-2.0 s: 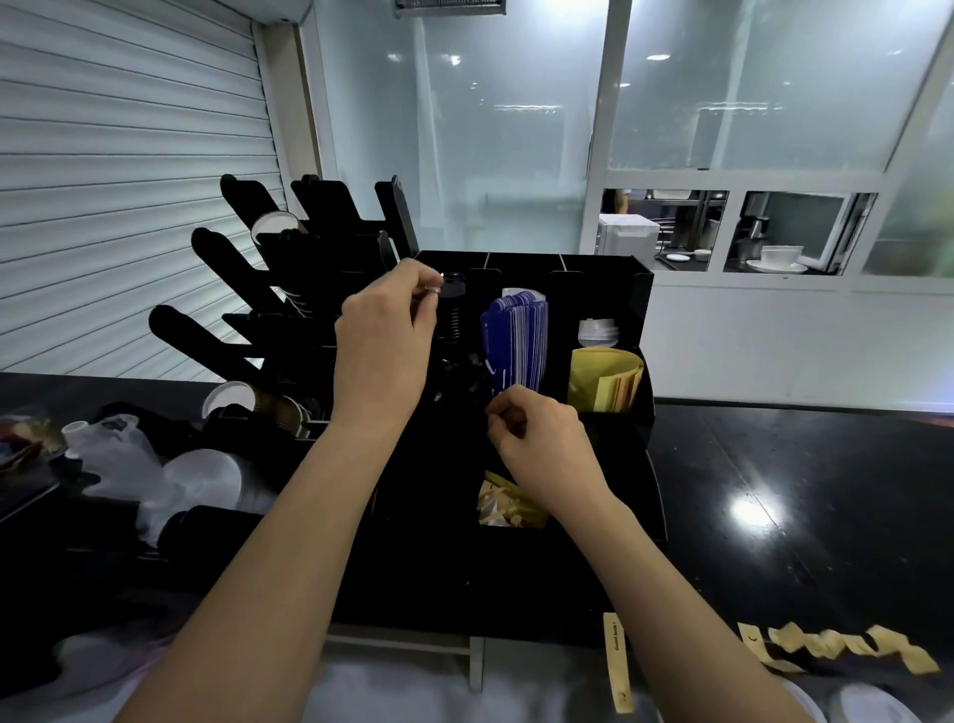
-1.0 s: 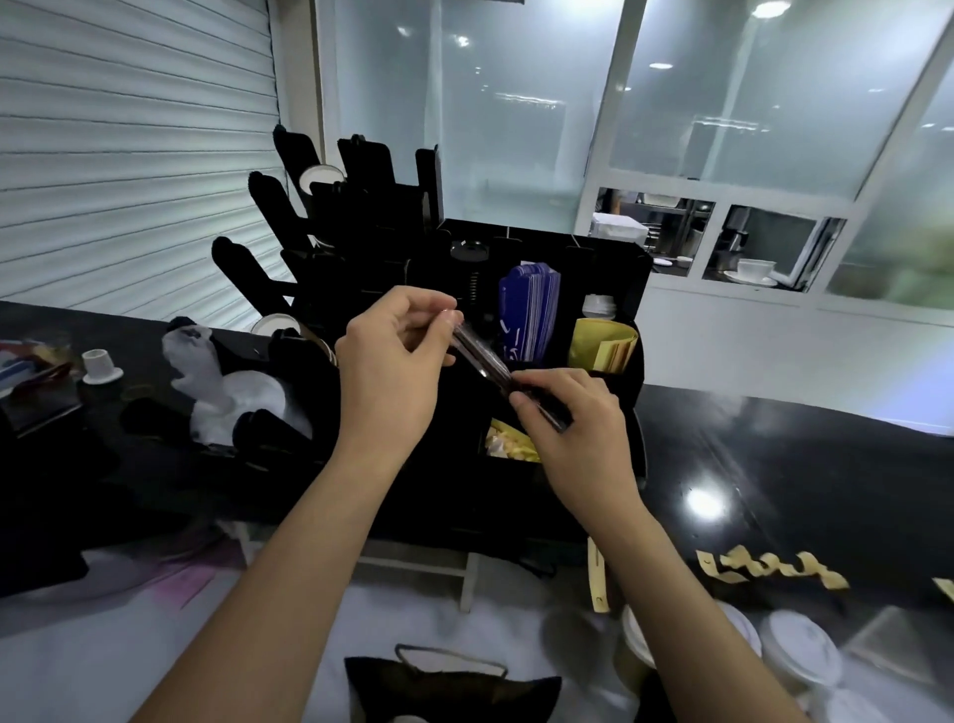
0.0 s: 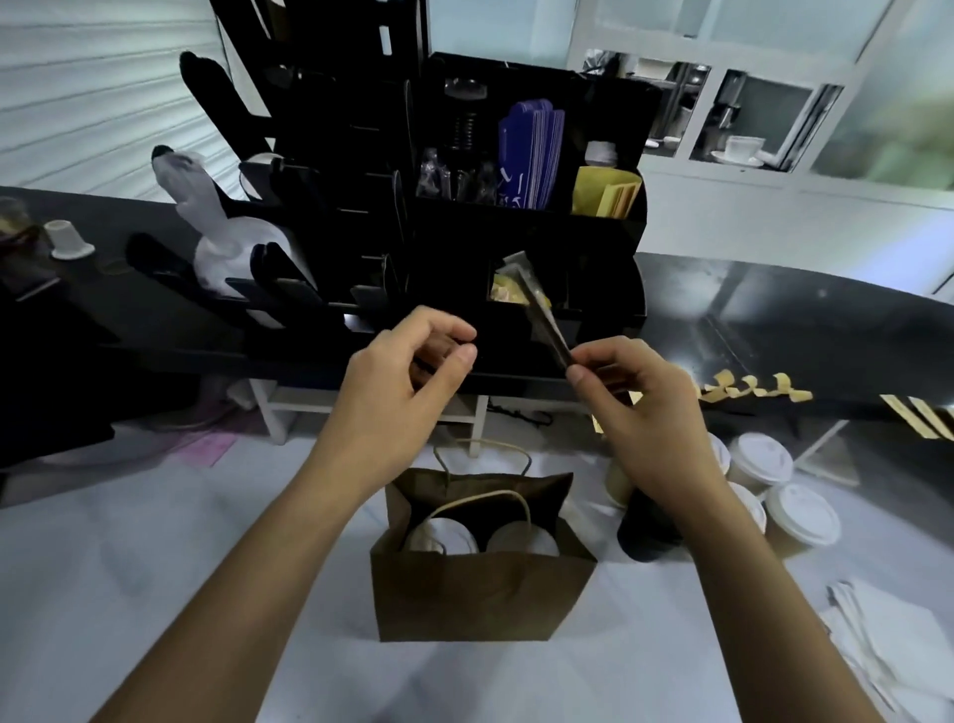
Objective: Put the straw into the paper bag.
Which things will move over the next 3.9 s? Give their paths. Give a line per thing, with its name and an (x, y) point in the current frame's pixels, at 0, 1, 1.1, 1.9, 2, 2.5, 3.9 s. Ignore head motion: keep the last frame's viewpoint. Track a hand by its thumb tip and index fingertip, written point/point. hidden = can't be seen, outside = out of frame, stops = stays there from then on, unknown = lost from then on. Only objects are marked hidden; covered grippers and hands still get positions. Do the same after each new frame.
wrapped black straw: (543, 313) (560, 456) (554, 460) hidden hidden hidden hidden
left hand: (466, 351)/(474, 338) (449, 548)/(435, 485) (451, 565)/(439, 471) (457, 587)/(421, 434) (458, 584)/(422, 434) (455, 585)/(423, 436) (499, 474)/(508, 421)
right hand: (575, 374)/(569, 362) (550, 477)/(550, 467) (540, 485)/(534, 473) (501, 489)/(484, 478) (502, 490)/(485, 482) (494, 490)/(490, 485) (614, 497)/(605, 466)

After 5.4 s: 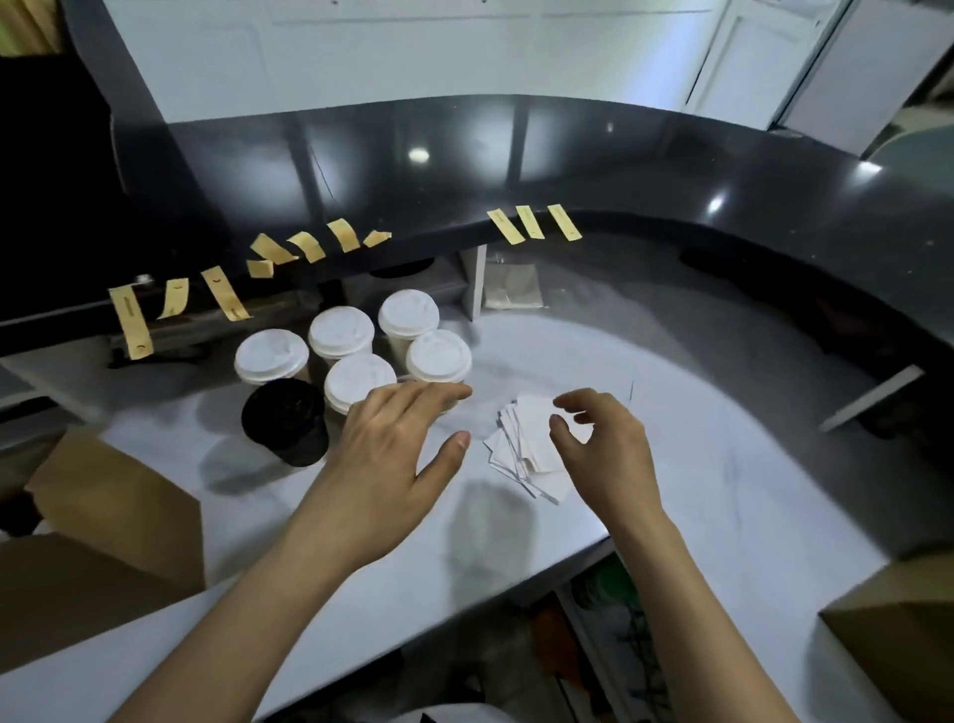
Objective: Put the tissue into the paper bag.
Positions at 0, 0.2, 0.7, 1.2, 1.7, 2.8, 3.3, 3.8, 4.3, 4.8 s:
white tissue: (543, 429) (543, 429) (555, 413) (564, 391) (489, 407) (328, 437) (174, 428) (132, 425) (51, 424) outside
left hand: (462, 433)/(467, 393) (458, 437)/(464, 399) (463, 441)/(465, 407) (495, 435)/(500, 412) (480, 420)/(487, 415) (186, 475)/(207, 449) outside outside outside outside
right hand: (558, 419)/(556, 407) (543, 438)/(547, 429) (539, 440)/(546, 445) (580, 407)/(577, 418) (488, 430)/(487, 430) (353, 411)/(351, 440) (202, 394)/(187, 422) (164, 386)/(149, 393) (73, 391)/(69, 395) outside

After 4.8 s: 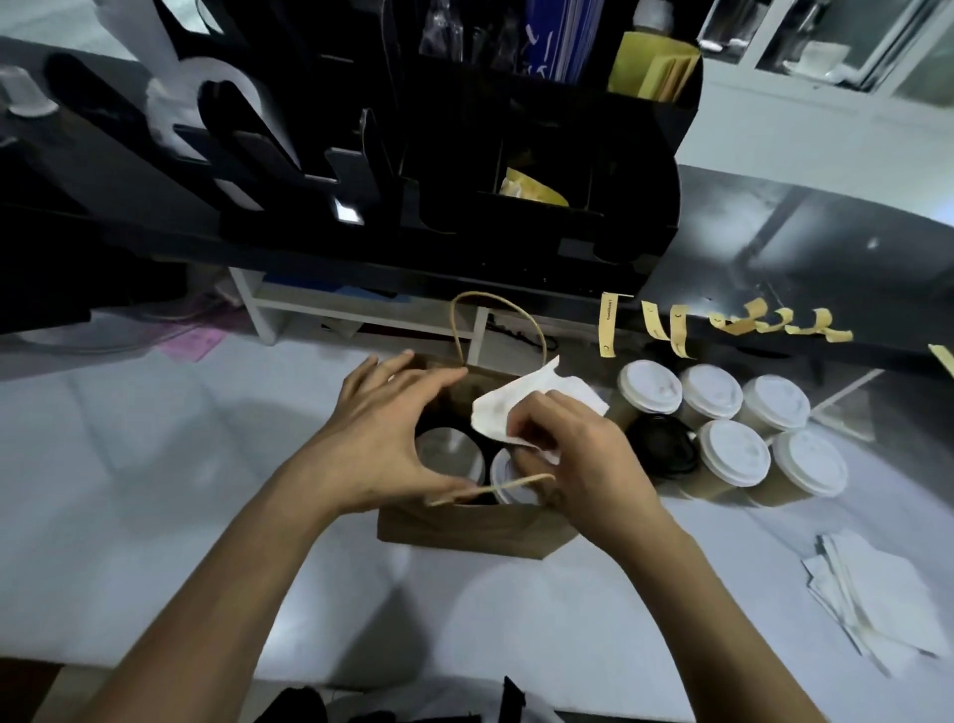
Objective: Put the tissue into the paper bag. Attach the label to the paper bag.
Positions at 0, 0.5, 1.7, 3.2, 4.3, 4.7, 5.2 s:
white tissue: (534, 402) (482, 437) (500, 448) hidden hidden hidden hidden
tan label strip: (608, 323) (608, 323) (608, 323) (608, 323) (620, 308) (637, 331) (564, 420)
brown paper bag: (474, 492) (474, 492) (476, 489) (500, 488) (500, 487) (502, 485) (488, 489)
left hand: (479, 489)/(466, 361) (468, 493)/(452, 361) (424, 436)/(413, 438) (437, 438)/(448, 432) (433, 448)/(443, 439) stops
right hand: (517, 450)/(517, 439) (493, 477)/(476, 475) (576, 438)/(553, 451) (614, 408)/(609, 415) (614, 319)/(607, 329) (639, 346)/(627, 350) (569, 437)/(562, 439)

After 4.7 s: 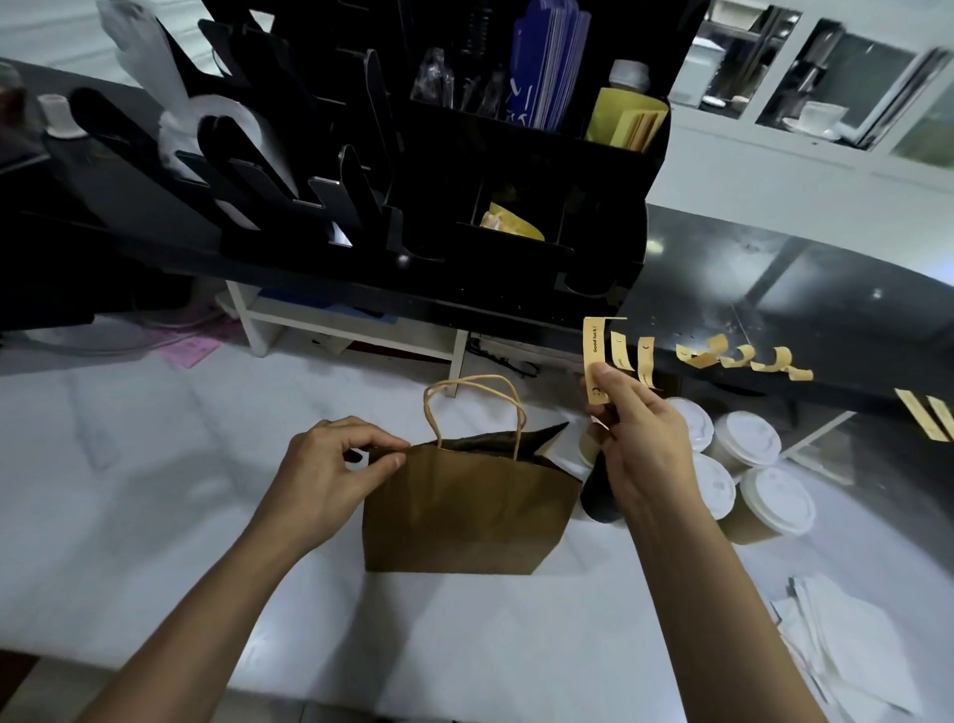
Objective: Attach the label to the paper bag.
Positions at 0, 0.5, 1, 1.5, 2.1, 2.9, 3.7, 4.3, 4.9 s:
tan label strip: (595, 359) (510, 438) (403, 465) (402, 459) (406, 459) (409, 478) (408, 474) (399, 475) hidden
brown paper bag: (467, 504) (449, 510) (455, 512) (455, 509) (459, 508) (461, 510) (466, 514) (460, 510) (423, 501)
left hand: (398, 460)/(407, 451) (397, 460)/(408, 449) (389, 465)/(393, 460) (388, 465)/(390, 453) (390, 467)/(373, 459) (392, 464)/(410, 447) (400, 471)/(412, 463) (402, 461)/(403, 459) (368, 440)/(376, 427)
right hand: (595, 373)/(585, 377) (513, 453)/(508, 455) (409, 478)/(405, 472) (408, 465)/(404, 467) (410, 458)/(407, 467) (411, 459)/(410, 472) (411, 471)/(419, 503) (421, 489)/(430, 519) (500, 473)/(526, 457)

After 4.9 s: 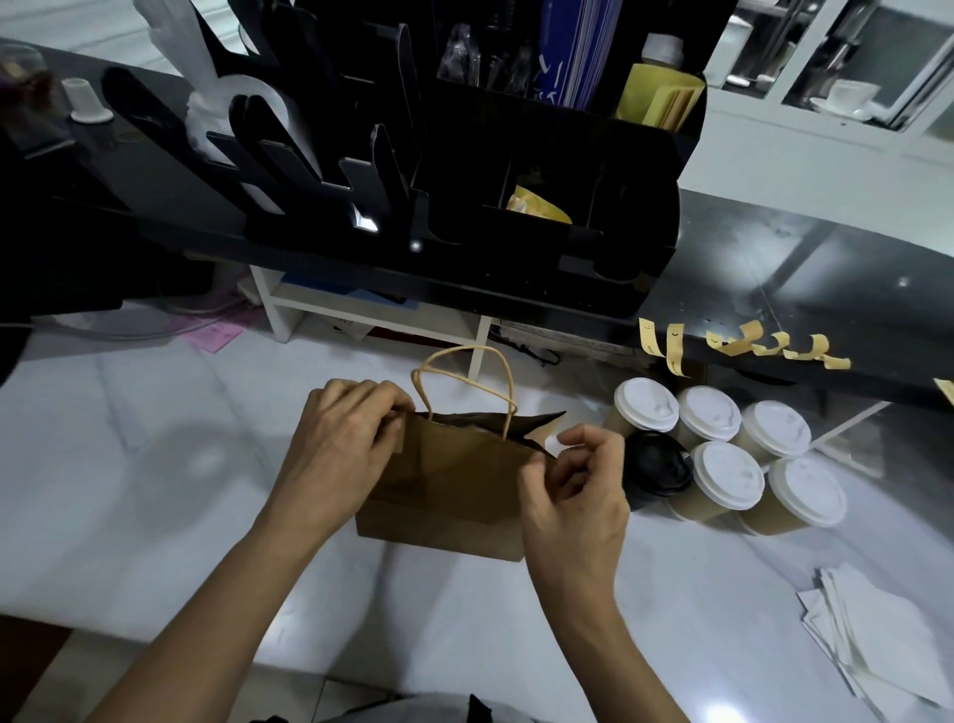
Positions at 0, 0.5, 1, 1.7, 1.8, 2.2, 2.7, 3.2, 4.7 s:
tan label strip: (648, 337) (648, 337) (648, 337) (648, 337) (648, 337) (648, 337) (658, 334) (620, 368) (545, 450)
brown paper bag: (455, 486) (473, 490) (469, 487) (473, 486) (475, 485) (475, 486) (472, 487) (466, 489) (469, 499)
left hand: (398, 425)/(406, 411) (469, 432)/(470, 412) (517, 460)/(517, 387) (531, 444)/(526, 433) (532, 445)/(524, 432) (532, 447)/(527, 439) (525, 448)/(533, 436) (517, 446)/(522, 427) (529, 457)/(548, 444)
right hand: (533, 458)/(560, 443) (547, 478)/(548, 462) (543, 478)/(542, 466) (548, 464)/(562, 446) (555, 451)/(570, 440) (661, 339)/(626, 368) (653, 348)/(647, 352) (622, 383)/(610, 392) (544, 458)/(540, 473)

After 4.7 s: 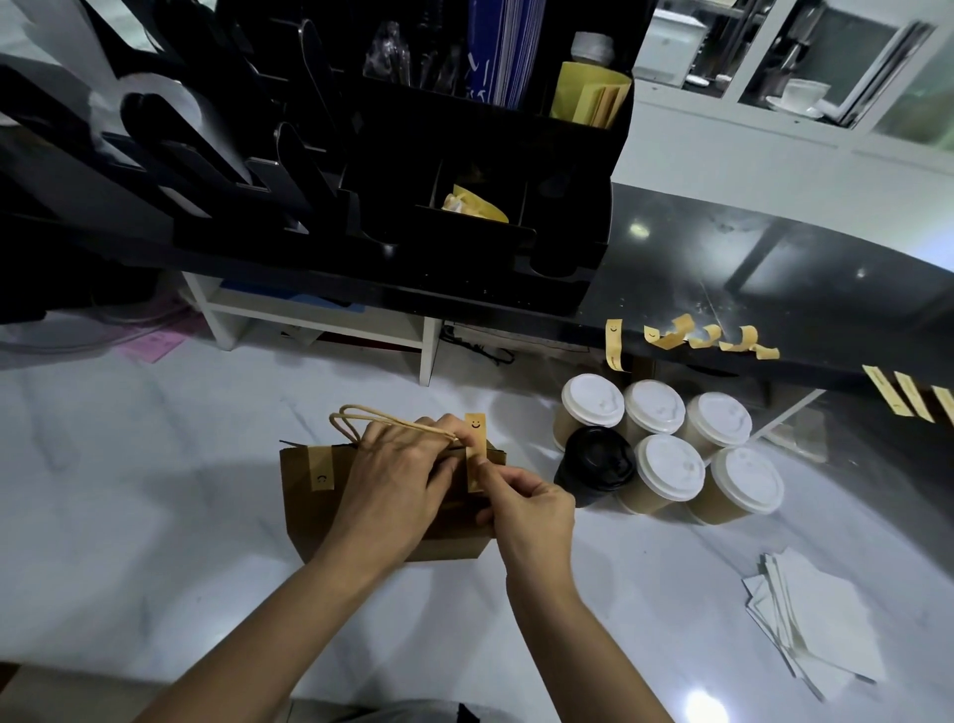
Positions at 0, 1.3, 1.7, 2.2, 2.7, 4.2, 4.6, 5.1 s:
tan label strip: (320, 467) (320, 467) (320, 467) (320, 467) (320, 467) (320, 467) (320, 467) (302, 429)
brown paper bag: (395, 504) (390, 499) (389, 497) (390, 494) (392, 493) (400, 479) stops
left hand: (459, 458)/(475, 444) (454, 447)/(474, 419) (469, 436)/(471, 436) (469, 444)/(471, 446) (467, 446)/(469, 414) (346, 462)/(308, 388) (348, 480)/(319, 410) (351, 494)/(302, 406)
right hand: (475, 458)/(470, 474) (478, 457)/(477, 455) (479, 460)/(477, 451) (478, 457)/(492, 443) (481, 452)/(478, 451) (481, 441)/(472, 434) (473, 458)/(500, 415) (455, 487)/(494, 450)

